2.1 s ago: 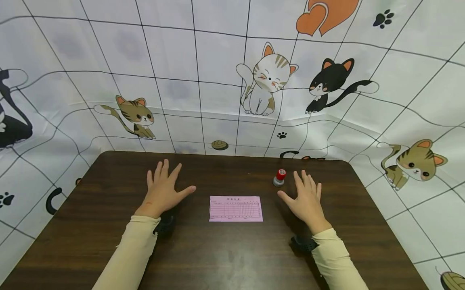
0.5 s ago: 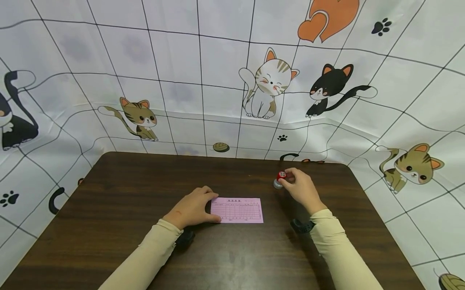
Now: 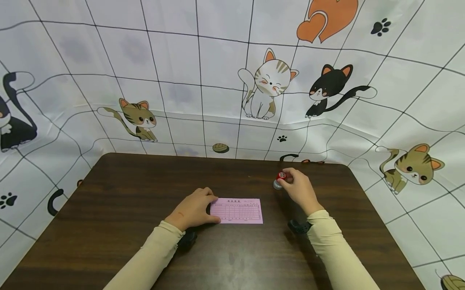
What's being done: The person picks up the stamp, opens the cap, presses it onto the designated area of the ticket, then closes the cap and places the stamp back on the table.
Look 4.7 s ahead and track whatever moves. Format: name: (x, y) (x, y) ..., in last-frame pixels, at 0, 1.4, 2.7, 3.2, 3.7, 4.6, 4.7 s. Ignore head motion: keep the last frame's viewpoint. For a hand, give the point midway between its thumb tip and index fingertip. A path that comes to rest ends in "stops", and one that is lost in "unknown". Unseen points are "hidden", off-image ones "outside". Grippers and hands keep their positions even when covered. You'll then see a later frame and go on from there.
red and grey stamp: (280, 178) (281, 179) (266, 179) (256, 182) (247, 185) (239, 190) (239, 190)
translucent round stamp cap: (278, 185) (277, 186) (258, 181) (247, 184) (237, 188) (227, 191) (227, 191)
left hand: (217, 209) (220, 206) (223, 187) (226, 186) (229, 188) (230, 192) (229, 192)
right hand: (278, 175) (278, 176) (264, 177) (255, 180) (246, 185) (239, 190) (239, 190)

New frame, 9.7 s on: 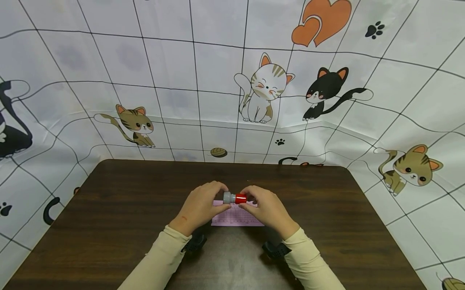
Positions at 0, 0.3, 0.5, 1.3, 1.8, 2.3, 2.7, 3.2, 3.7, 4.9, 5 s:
red and grey stamp: (239, 198) (239, 198) (239, 198) (239, 198) (239, 197) (239, 197) (239, 197) (239, 197) (240, 195) (249, 187) (251, 187)
translucent round stamp cap: (227, 197) (227, 198) (227, 198) (226, 198) (226, 197) (226, 197) (226, 197) (226, 197) (225, 196) (213, 189) (211, 188)
left hand: (227, 199) (227, 200) (227, 199) (227, 200) (227, 199) (227, 199) (227, 199) (229, 197) (227, 196) (213, 189) (212, 189)
right hand: (237, 201) (237, 199) (237, 199) (237, 200) (237, 199) (237, 199) (238, 199) (238, 198) (240, 196) (250, 189) (251, 188)

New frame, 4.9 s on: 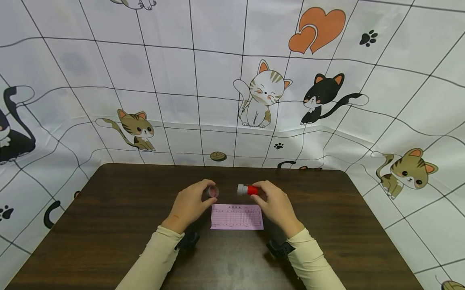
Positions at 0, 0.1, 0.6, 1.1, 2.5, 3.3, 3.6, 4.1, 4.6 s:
red and grey stamp: (248, 190) (250, 190) (253, 189) (256, 188) (262, 186) (262, 186) (263, 187) (268, 184) (268, 184)
translucent round stamp cap: (213, 192) (211, 191) (203, 191) (199, 191) (186, 193) stops
left hand: (213, 192) (211, 192) (203, 192) (198, 189) (185, 192) (196, 185) (212, 199) (217, 217) (217, 215)
right hand: (249, 192) (250, 191) (253, 190) (256, 189) (262, 188) (262, 188) (263, 189) (267, 186) (268, 186)

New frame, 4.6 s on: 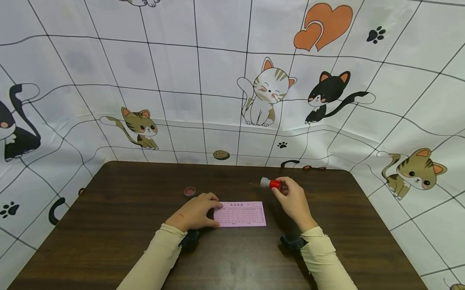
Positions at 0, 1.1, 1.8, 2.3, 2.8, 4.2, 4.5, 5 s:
red and grey stamp: (271, 184) (272, 183) (269, 184) (264, 188) (256, 195) (255, 202) stops
right hand: (271, 185) (272, 182) (270, 182) (263, 186) (254, 191) (250, 198) stops

